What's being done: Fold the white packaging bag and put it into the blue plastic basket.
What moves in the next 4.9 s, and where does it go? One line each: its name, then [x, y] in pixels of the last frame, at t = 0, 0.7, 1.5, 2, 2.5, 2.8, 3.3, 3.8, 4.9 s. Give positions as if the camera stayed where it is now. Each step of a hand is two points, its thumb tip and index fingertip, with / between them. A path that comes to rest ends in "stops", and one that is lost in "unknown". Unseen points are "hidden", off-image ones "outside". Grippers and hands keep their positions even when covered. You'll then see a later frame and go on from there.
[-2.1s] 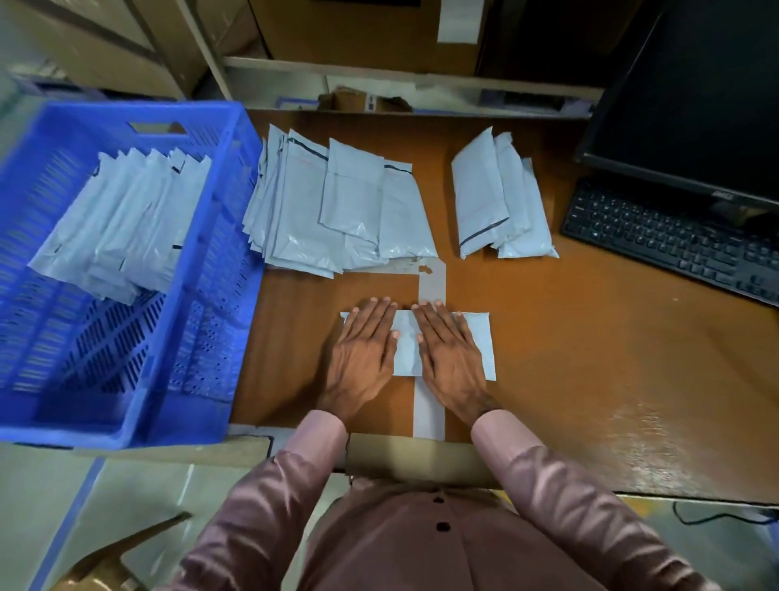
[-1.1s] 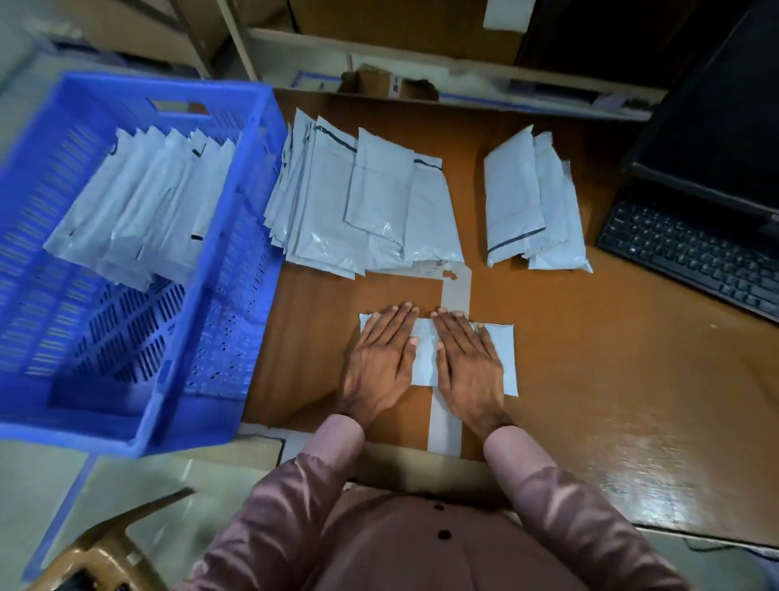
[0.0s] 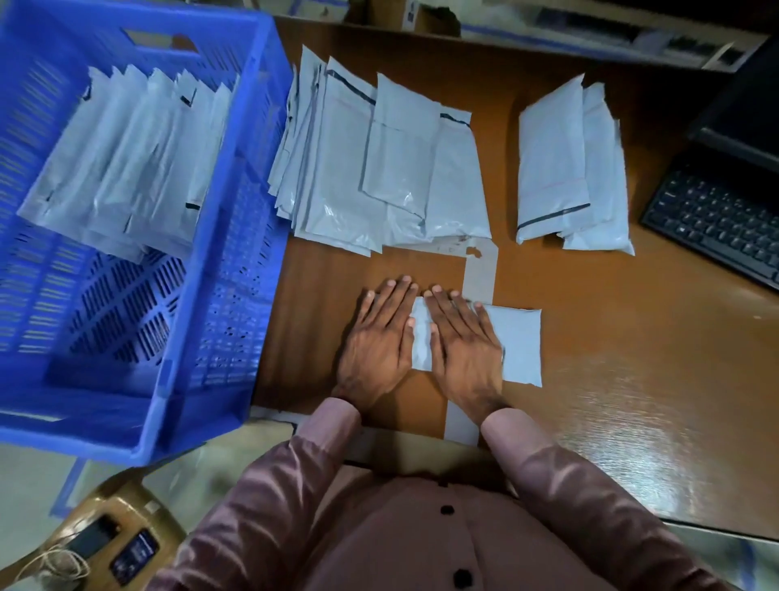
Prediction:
left hand: [407, 320]/[409, 286] [434, 346]/[451, 296] [450, 347]/[452, 316] [452, 332]/[450, 293] [453, 330]/[448, 292] [444, 323]/[442, 290] [426, 323]/[424, 286] [427, 321]/[424, 284] [408, 309]/[408, 273]
right hand: [438, 325]/[436, 294] [472, 349]/[485, 296] [503, 350]/[510, 321] [493, 340]/[498, 304] [493, 339]/[496, 304] [487, 338]/[494, 303] [458, 332]/[465, 298] [457, 330]/[463, 296] [434, 316]/[439, 283]

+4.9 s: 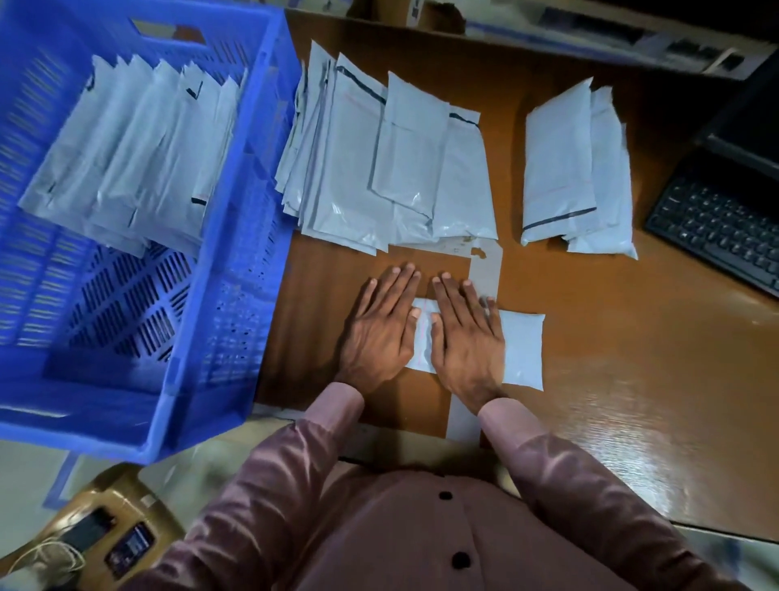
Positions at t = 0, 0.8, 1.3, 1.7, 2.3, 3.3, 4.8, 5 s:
white packaging bag: [458, 341] [463, 342] [465, 341] [464, 343] [471, 344] [476, 336] [478, 318] [478, 316]
left hand: [412, 309]/[413, 273] [450, 328]/[449, 291] [448, 324]/[450, 286] [450, 324]/[450, 289] [465, 327]/[465, 286] [454, 323]/[477, 285] [471, 318]/[464, 280] [471, 317]/[465, 278]
right hand: [439, 316]/[444, 283] [492, 333]/[499, 300] [493, 330]/[498, 294] [494, 330]/[496, 298] [510, 334]/[512, 299] [516, 327]/[518, 311] [499, 331]/[507, 292] [497, 327]/[507, 289]

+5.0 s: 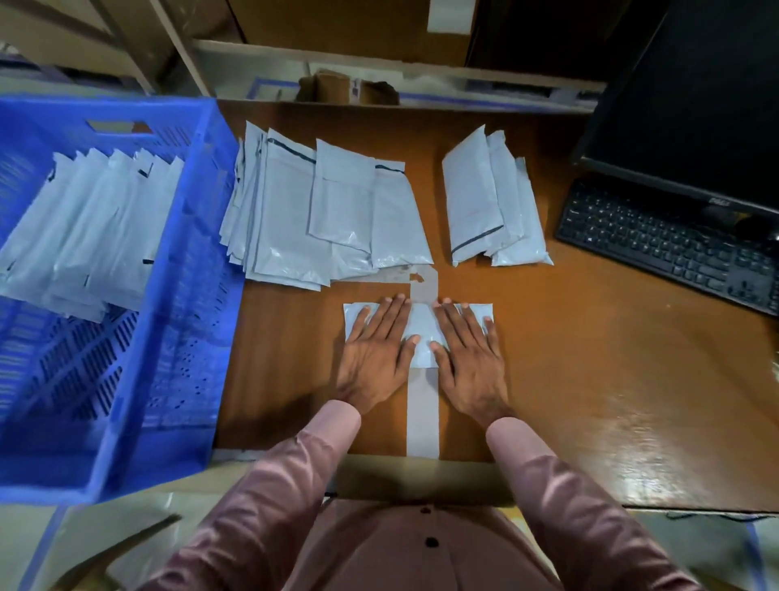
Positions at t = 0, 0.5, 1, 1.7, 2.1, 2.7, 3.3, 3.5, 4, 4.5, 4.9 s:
white packaging bag: [421, 334] [423, 335] [409, 356] [195, 297] [57, 209] [161, 208] [184, 206] [185, 206] [158, 202] [158, 228] [158, 228]
left hand: [414, 336]/[405, 302] [412, 336]/[406, 301] [400, 364]/[403, 325] [138, 260]/[168, 256] [22, 173]/[45, 170] [136, 205]/[161, 205] [145, 194]/[185, 182] [149, 196]/[188, 176] [145, 182]/[168, 154] [176, 207]/[193, 163] [359, 310]/[375, 266]
right hand: [438, 341]/[443, 306] [440, 341]/[445, 306] [416, 372]/[436, 324] [192, 325]/[209, 261] [40, 231]/[56, 199] [138, 249]/[153, 208] [164, 236]/[187, 223] [159, 238]/[184, 214] [134, 179]/[151, 155] [235, 203]/[256, 168] [401, 306]/[424, 274]

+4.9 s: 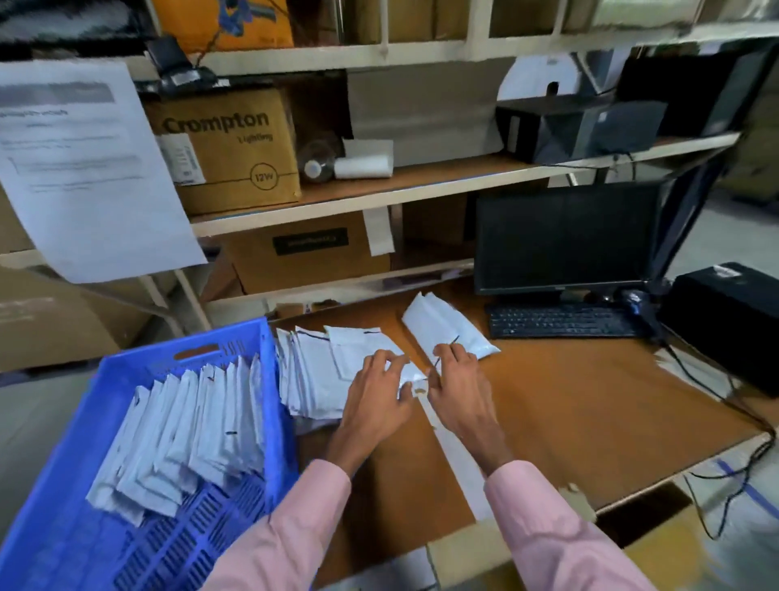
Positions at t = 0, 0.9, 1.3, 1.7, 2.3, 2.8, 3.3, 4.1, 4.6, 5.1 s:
white packaging bag: [432, 328] [429, 323] [439, 335] [434, 374] [435, 402] [439, 430] [438, 435] [441, 438] [438, 436] [433, 439]
left hand: [409, 381]/[408, 355] [452, 357]/[440, 335] [457, 356]/[441, 344] [439, 389]/[415, 360] [400, 404]/[401, 418] [425, 433]/[405, 416] [441, 418]/[429, 411] [440, 422]/[426, 404] [440, 417]/[430, 407] [416, 423]/[404, 412]
right hand: [431, 368]/[435, 348] [493, 361]/[490, 348] [495, 366]/[484, 351] [481, 381]/[469, 347] [462, 369]/[464, 355] [467, 405]/[461, 391] [464, 414]/[454, 400] [461, 411]/[452, 398] [461, 413]/[451, 402] [440, 417]/[431, 412]

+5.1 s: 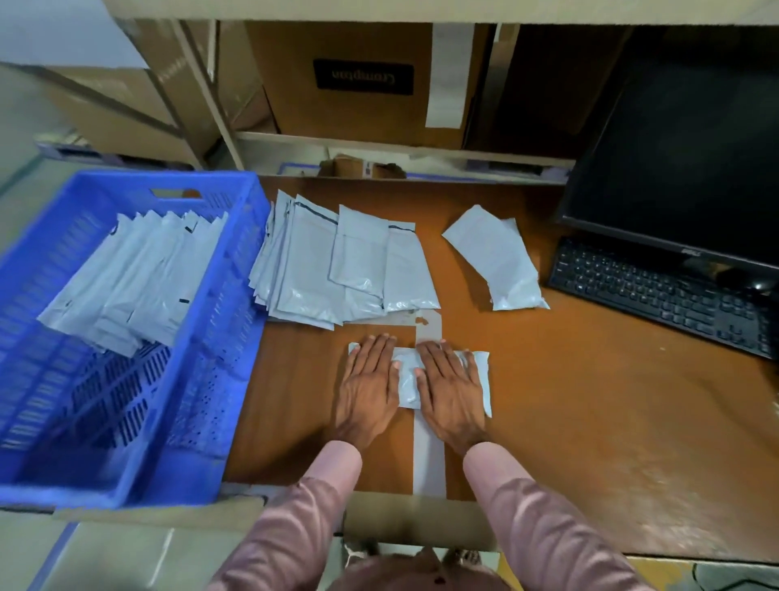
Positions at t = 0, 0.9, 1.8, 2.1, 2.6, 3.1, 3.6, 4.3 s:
left hand: [393, 362]/[390, 341] [393, 362]/[391, 339] [373, 363]/[374, 340] [375, 359]/[374, 338] [364, 363]/[368, 341] [366, 367]/[367, 347] [365, 367]/[369, 347] [398, 368]/[398, 346]
right hand: [424, 367]/[422, 351] [421, 367]/[420, 347] [400, 370]/[401, 347] [398, 369]/[400, 346] [390, 369]/[390, 348] [387, 369]/[386, 351] [387, 369]/[383, 351] [423, 368]/[421, 349]

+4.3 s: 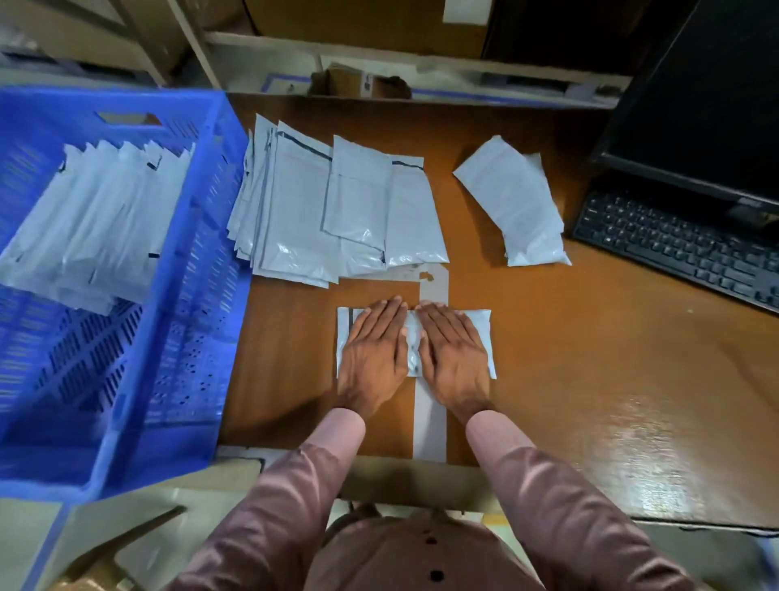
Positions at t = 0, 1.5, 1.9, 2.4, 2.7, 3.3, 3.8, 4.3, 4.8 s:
white packaging bag: [415, 342] [429, 349] [428, 351] [427, 349] [427, 350] [433, 359] [429, 365] stops
left hand: [399, 330]/[399, 305] [423, 334]/[422, 310] [435, 336]/[431, 306] [449, 338]/[444, 308] [449, 336]/[445, 308] [424, 349]/[425, 310] [406, 398]/[417, 379] [417, 359]/[414, 324] [415, 352]/[415, 320]
right hand: [426, 332]/[425, 309] [453, 336]/[450, 310] [468, 338]/[463, 312] [469, 340]/[467, 314] [467, 340]/[466, 311] [461, 353]/[466, 324] [475, 404]/[463, 367] [446, 358]/[445, 328] [446, 357]/[447, 327]

